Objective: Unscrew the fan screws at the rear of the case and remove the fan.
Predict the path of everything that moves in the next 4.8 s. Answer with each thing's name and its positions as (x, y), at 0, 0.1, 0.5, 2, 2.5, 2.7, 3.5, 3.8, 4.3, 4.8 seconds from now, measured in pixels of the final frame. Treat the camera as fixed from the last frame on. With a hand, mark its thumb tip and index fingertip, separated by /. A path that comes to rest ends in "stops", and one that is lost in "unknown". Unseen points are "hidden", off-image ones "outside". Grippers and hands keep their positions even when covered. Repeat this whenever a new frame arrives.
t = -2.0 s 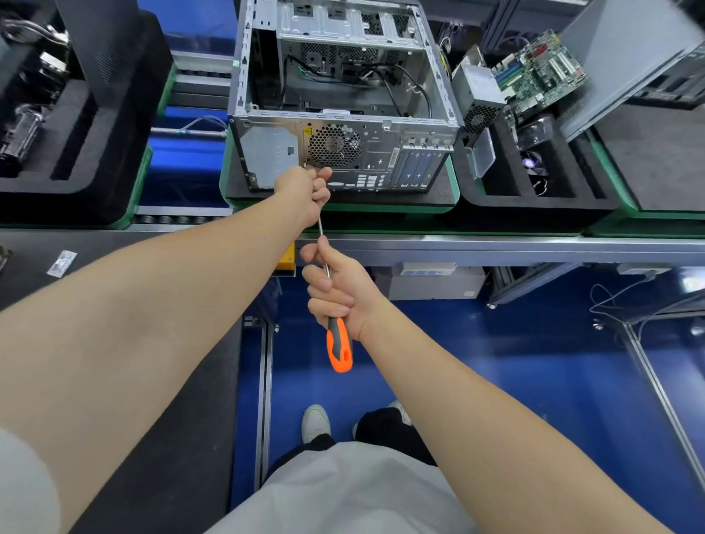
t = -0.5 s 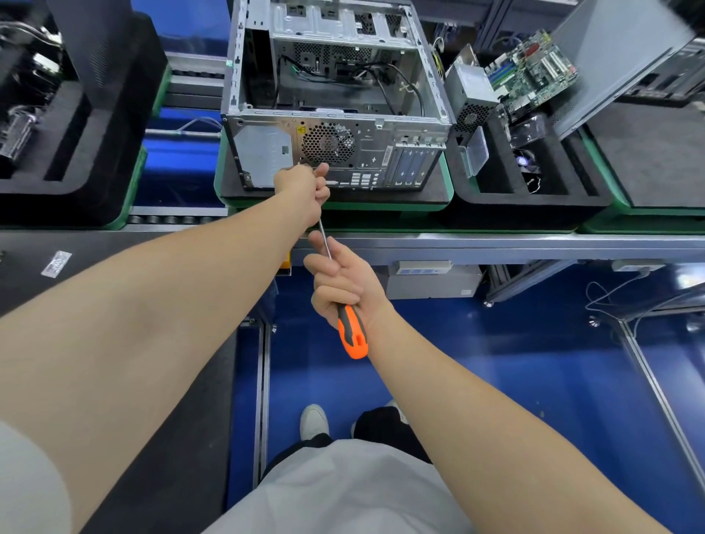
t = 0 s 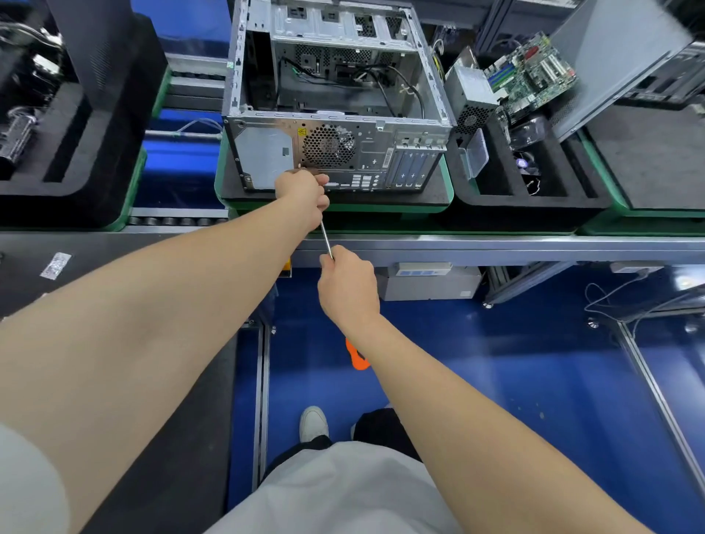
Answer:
orange and black screwdriver: (344, 293) (333, 295) (325, 297) (311, 297) (324, 294) (328, 293) (323, 298) (320, 299) (320, 302) (323, 310)
left hand: (303, 185)/(316, 178) (300, 184)/(315, 177) (304, 181)/(316, 178) (296, 176)/(288, 145) (296, 178)/(303, 158) (290, 181)/(306, 156) (300, 170)/(297, 148) (300, 177)/(305, 149) (293, 178)/(304, 153) (307, 182)/(306, 173)
right hand: (329, 256)/(331, 278) (324, 251)/(310, 268) (317, 257)/(301, 262) (303, 311)/(288, 259) (296, 308)/(297, 295) (291, 285)/(323, 296) (314, 268)/(302, 289) (311, 272)/(301, 291) (314, 277)/(300, 294) (320, 290)/(303, 295)

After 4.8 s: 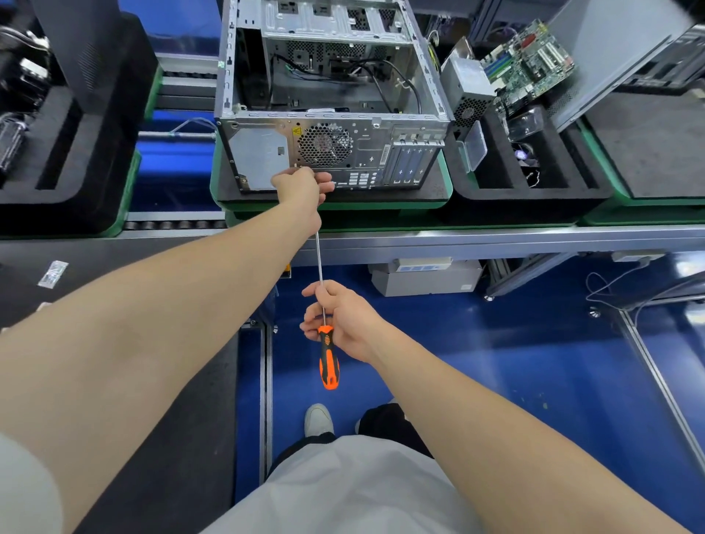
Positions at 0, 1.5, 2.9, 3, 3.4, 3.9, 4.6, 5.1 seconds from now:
orange and black screwdriver: (324, 312) (504, 184) (377, 231) (372, 248) (365, 290) (364, 290) (370, 289) (370, 288)
left hand: (304, 182)/(302, 173) (478, 176)/(485, 168) (335, 112)/(330, 117) (336, 110)/(329, 111) (344, 112)/(336, 110) (341, 117)/(332, 113) stops
right hand: (321, 291)/(303, 297) (501, 172)/(493, 173) (379, 206)/(375, 237) (371, 223)/(371, 251) (365, 262)/(357, 285) (366, 260)/(357, 282) stops

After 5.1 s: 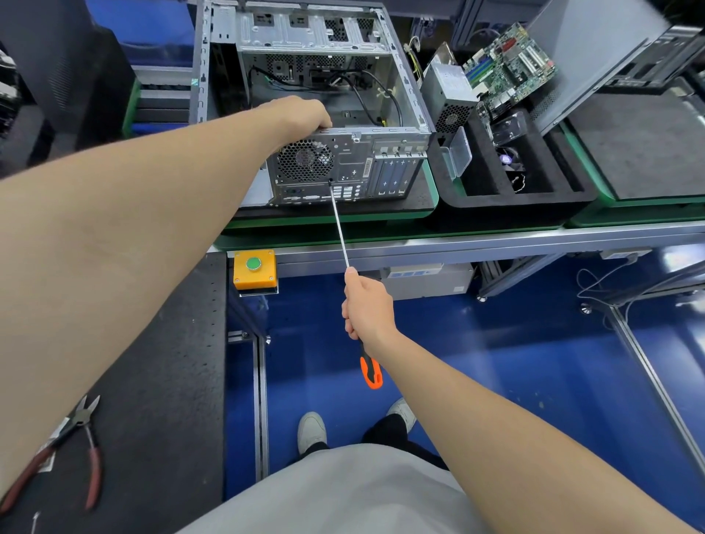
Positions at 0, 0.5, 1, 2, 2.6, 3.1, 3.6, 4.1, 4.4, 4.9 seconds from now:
orange and black screwdriver: (357, 304) (355, 306) (358, 306) (362, 304) (348, 310) (353, 310) (354, 310) (377, 303) (367, 304) (370, 303)
right hand: (355, 271)/(346, 300) (355, 272)/(346, 299) (356, 274)/(349, 299) (359, 271)/(361, 305) (341, 281)/(330, 283) (333, 276)/(336, 286) (345, 270)/(332, 273) (365, 266)/(356, 282) (349, 251)/(330, 252) (359, 256)/(349, 268)

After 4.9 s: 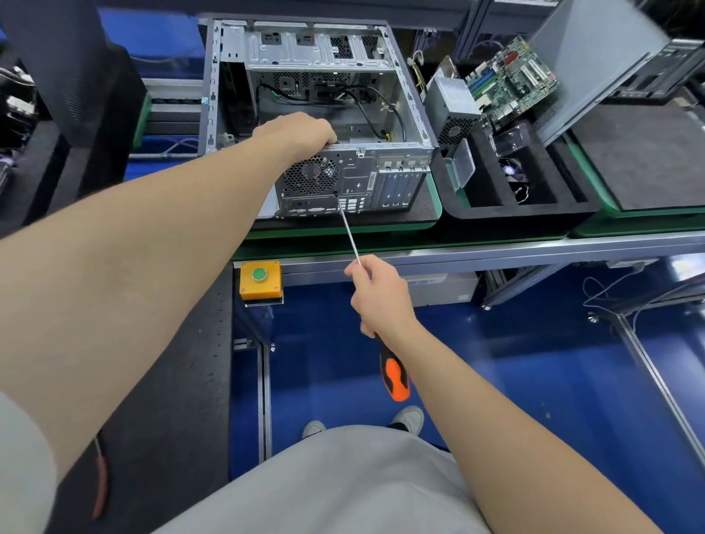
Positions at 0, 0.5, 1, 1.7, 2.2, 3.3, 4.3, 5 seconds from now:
right hand: (364, 269)/(353, 280) (349, 272)/(333, 271) (369, 276)/(372, 296) (355, 283)/(345, 291) (374, 287)/(356, 298) (354, 294)/(343, 295) (358, 301)/(347, 303) (359, 291)/(344, 299)

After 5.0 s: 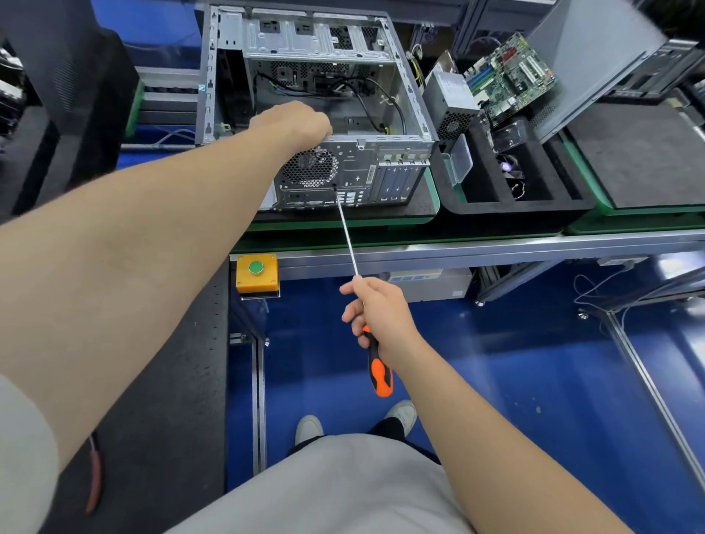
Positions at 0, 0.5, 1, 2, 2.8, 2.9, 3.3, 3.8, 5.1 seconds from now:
orange and black screwdriver: (366, 312) (375, 312) (377, 310) (369, 314) (383, 279) (380, 257) (360, 198) (361, 185) (380, 197)
black case fan: (310, 163) (311, 125) (308, 164) hidden hidden hidden hidden hidden hidden
left hand: (325, 128)/(310, 134) (315, 109)/(303, 124) (309, 130)/(307, 138) (334, 194)/(345, 193) (338, 199)/(348, 196) (342, 206)/(349, 209) (317, 117)/(324, 122) (351, 122)/(330, 140) (354, 176)/(369, 157)
right hand: (358, 284)/(342, 292) (366, 277)/(348, 286) (367, 276)/(350, 288) (363, 293)/(348, 296) (373, 266)/(369, 278) (367, 248)/(366, 260) (354, 201)/(341, 203) (338, 190)/(335, 200) (359, 184)/(356, 198)

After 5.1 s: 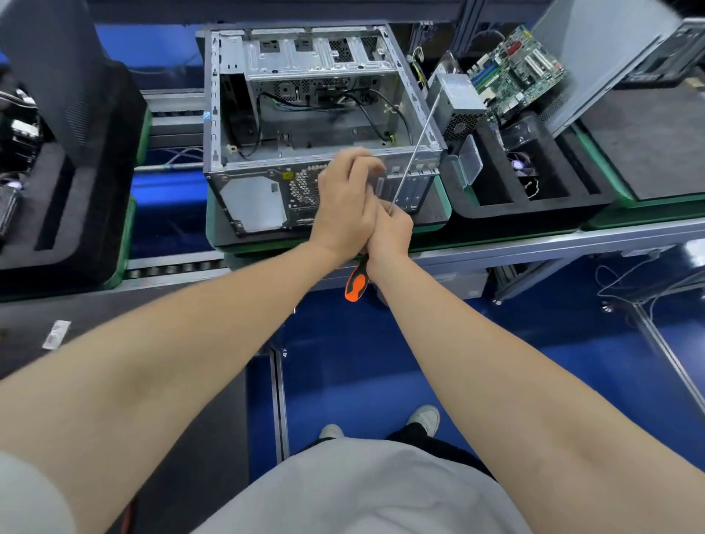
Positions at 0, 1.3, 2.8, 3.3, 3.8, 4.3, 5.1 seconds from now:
orange and black screwdriver: (390, 211) (505, 176) (456, 151) stops
black case fan: hidden (326, 175) (326, 175) (326, 175) (331, 166) (316, 87) (500, 83)
left hand: (363, 192)/(376, 171) (467, 173)/(474, 166) (469, 51)/(468, 55) (331, 157)/(317, 158) (329, 146)/(329, 152) (317, 42)/(319, 39) (495, 51)/(500, 52)
right hand: (367, 198)/(365, 213) (487, 169)/(483, 176) (455, 68)/(452, 71) (342, 140)/(341, 146) (360, 155)/(345, 163) (358, 84)/(354, 89) (524, 68)/(548, 72)

